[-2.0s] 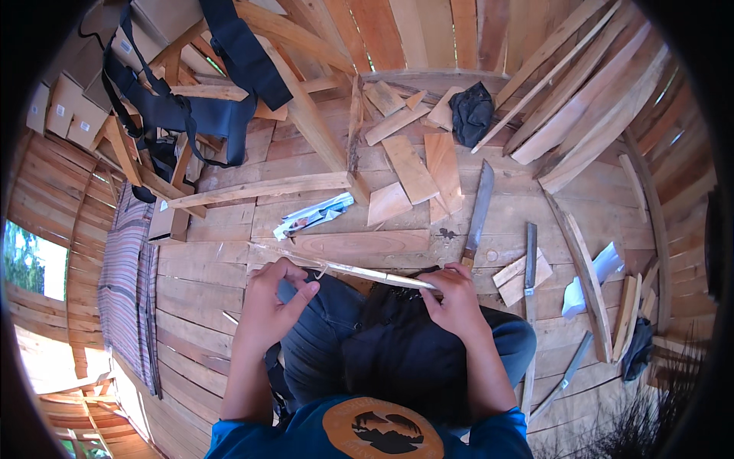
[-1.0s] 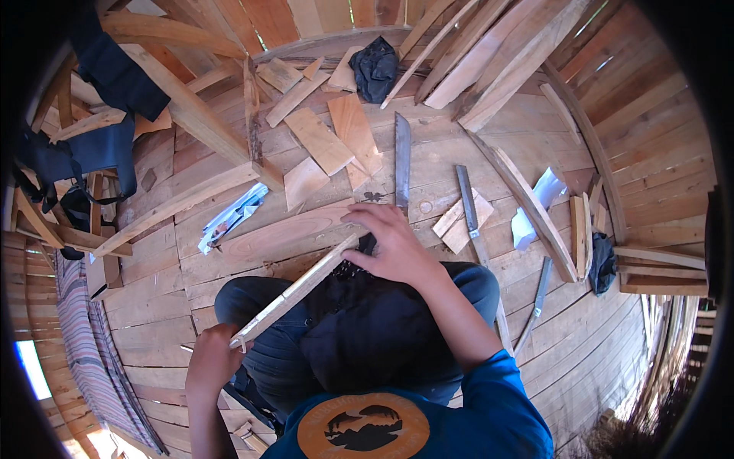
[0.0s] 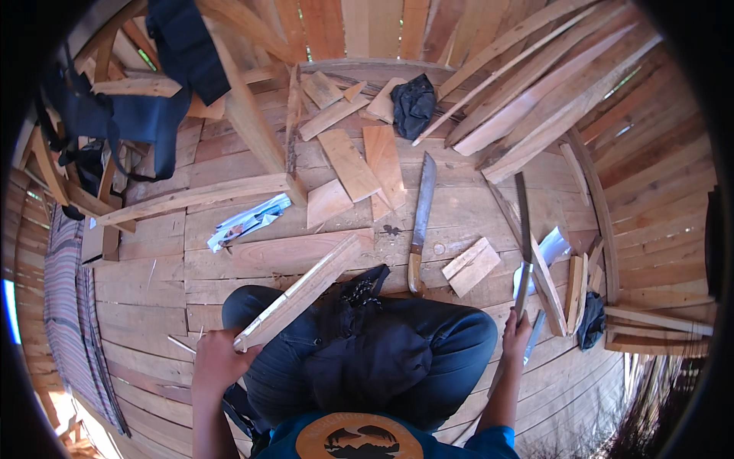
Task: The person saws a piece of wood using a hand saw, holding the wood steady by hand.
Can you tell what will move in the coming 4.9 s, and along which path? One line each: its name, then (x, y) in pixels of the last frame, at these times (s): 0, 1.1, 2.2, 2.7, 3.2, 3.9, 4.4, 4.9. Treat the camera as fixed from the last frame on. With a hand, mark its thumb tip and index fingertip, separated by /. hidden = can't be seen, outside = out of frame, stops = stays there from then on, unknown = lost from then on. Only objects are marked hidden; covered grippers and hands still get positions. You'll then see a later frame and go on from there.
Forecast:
light wooden board: (298, 295) (289, 300) (283, 300) (284, 299) (283, 298) (282, 297) (282, 297) (287, 294)
hand saw with long wooden handle: (526, 270) (358, 350) (355, 348) (359, 348) (359, 351) (360, 354) (358, 357) (375, 365)
right hand: (515, 315)/(513, 312) (405, 387)/(407, 373) (411, 379)/(411, 367) (411, 381)/(413, 370) (413, 382)/(415, 371) (416, 384)/(417, 373) (415, 386)/(417, 377) (418, 400)/(425, 392)

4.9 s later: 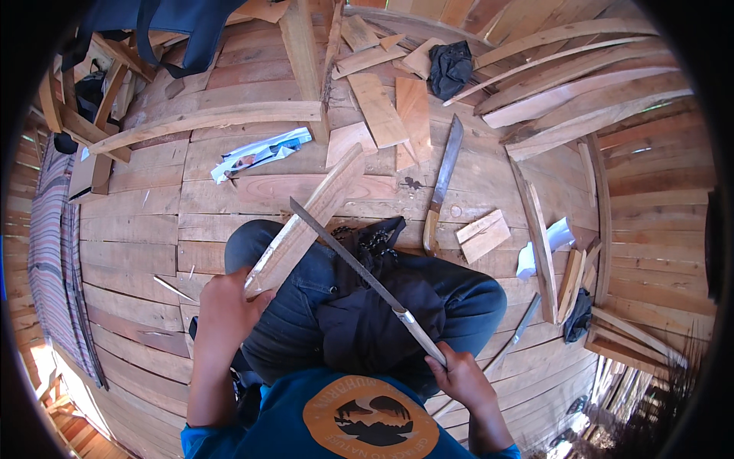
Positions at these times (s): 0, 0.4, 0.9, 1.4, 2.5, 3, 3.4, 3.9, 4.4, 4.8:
light wooden board: (298, 233) (296, 238) (306, 253) (312, 260) (328, 195) (280, 205) (269, 218) (268, 223) (267, 225) (260, 226)
hand saw with long wooden handle: (405, 317) (408, 320) (416, 320) (354, 257) (392, 189) (431, 263) (387, 288) (387, 289) (388, 299) (382, 287)
left hand: (270, 294)/(251, 275) (267, 299)/(253, 278) (270, 308)/(264, 284) (264, 303)/(263, 286) (264, 230)/(271, 212) (226, 250)/(228, 219) (226, 265)/(222, 235) (228, 267)/(222, 239) (225, 266)/(227, 238) (236, 284)/(233, 253)
right hand: (426, 360)/(434, 353) (434, 369)/(442, 365) (431, 365)/(435, 361) (390, 316)/(397, 313) (407, 276)/(410, 268) (438, 325)/(434, 320) (406, 343)/(406, 329) (406, 345)/(405, 328) (403, 352)/(406, 337) (392, 341)/(399, 332)

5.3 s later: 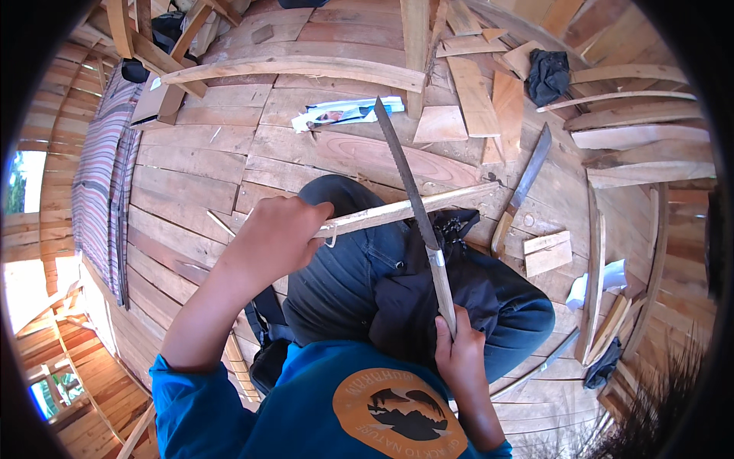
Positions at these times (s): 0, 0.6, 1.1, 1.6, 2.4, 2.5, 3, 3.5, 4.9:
hand saw with long wooden handle: (436, 257) (485, 254) (459, 301) (453, 297) (460, 304) (459, 302) (444, 254) (472, 237) (467, 307)
left hand: (314, 242)/(320, 218) (319, 236)/(324, 208) (320, 234)/(323, 202) (322, 242)/(331, 210) (324, 237)/(329, 200) (324, 236)/(329, 201) (317, 238)/(330, 224) (330, 236)/(342, 213) (331, 233)/(337, 201)
right hand: (439, 318)/(445, 308) (470, 324)/(476, 310) (456, 354)/(457, 349) (450, 349)/(457, 344) (453, 359)/(458, 355) (453, 357)/(458, 352) (445, 319)/(450, 311) (453, 302)/(456, 297) (466, 354)/(469, 352)

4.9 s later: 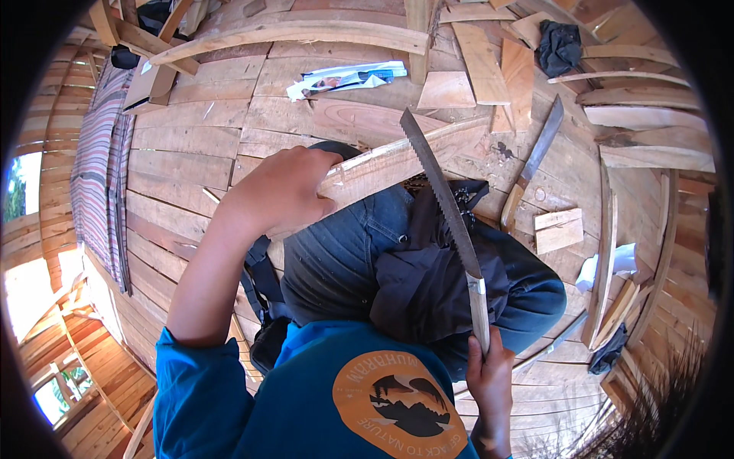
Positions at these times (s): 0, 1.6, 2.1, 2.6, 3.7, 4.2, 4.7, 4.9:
hand saw with long wooden handle: (476, 285) (479, 279) (479, 278) (478, 278) (479, 279) (476, 264) (480, 278) (478, 278)

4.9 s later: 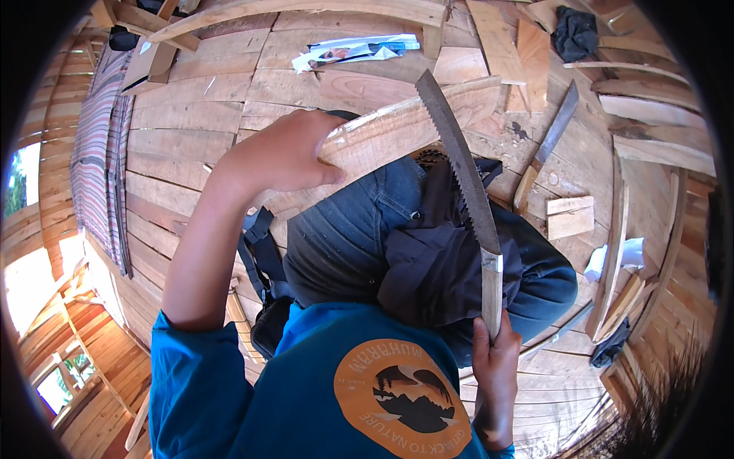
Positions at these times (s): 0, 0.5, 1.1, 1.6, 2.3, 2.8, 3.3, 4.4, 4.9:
light wooden board: (376, 141) (375, 140) (375, 139) (382, 140) (411, 158) (414, 168) (407, 157) (376, 156) (369, 144)
hand saw with long wooden handle: (492, 260) (492, 251) (501, 243) (512, 257) (502, 257) (494, 221) (472, 203) (459, 205) (486, 242)
left hand: (336, 176)/(343, 134) (337, 177)/(341, 135) (335, 178)/(342, 136) (342, 177)/(349, 131) (342, 188)/(358, 163) (342, 188)/(359, 163) (362, 218)/(367, 125) (331, 192)/(308, 167) (333, 188)/(306, 153)
right hand: (477, 319)/(481, 315) (474, 313)/(473, 315) (485, 305)/(483, 310) (498, 319)/(504, 313) (498, 324)/(504, 319) (487, 298)/(495, 295) (466, 289)/(472, 284) (464, 292)/(465, 289) (479, 309)/(474, 315)

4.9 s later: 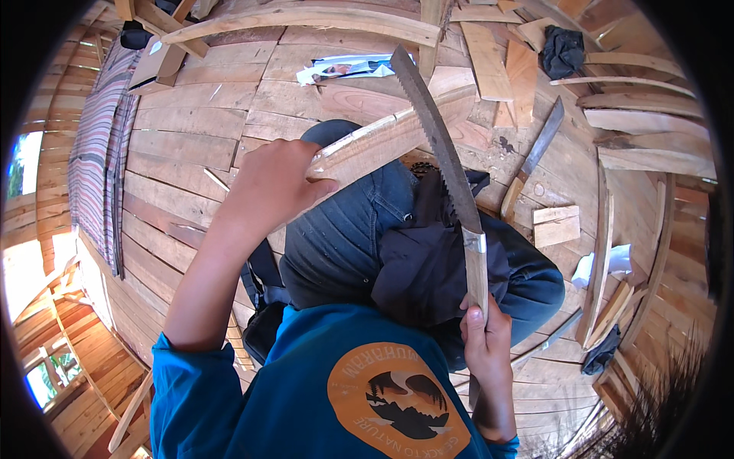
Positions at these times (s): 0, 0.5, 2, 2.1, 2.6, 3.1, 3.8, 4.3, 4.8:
hand saw with long wooden handle: (474, 241) (456, 236) (459, 233) (461, 234) (470, 235) (463, 235) (460, 220) (470, 213) (461, 221)
left hand: (333, 189)/(309, 157) (330, 186)/(310, 156) (339, 187)/(319, 152) (340, 187)/(321, 155) stops
right hand: (469, 303)/(464, 311) (456, 295)/(457, 303) (458, 287)/(464, 274) (459, 289)/(466, 276) (460, 288)/(466, 275) (459, 287)/(464, 273) (453, 273)/(459, 267) (468, 272)/(474, 266) (457, 278)/(461, 273)

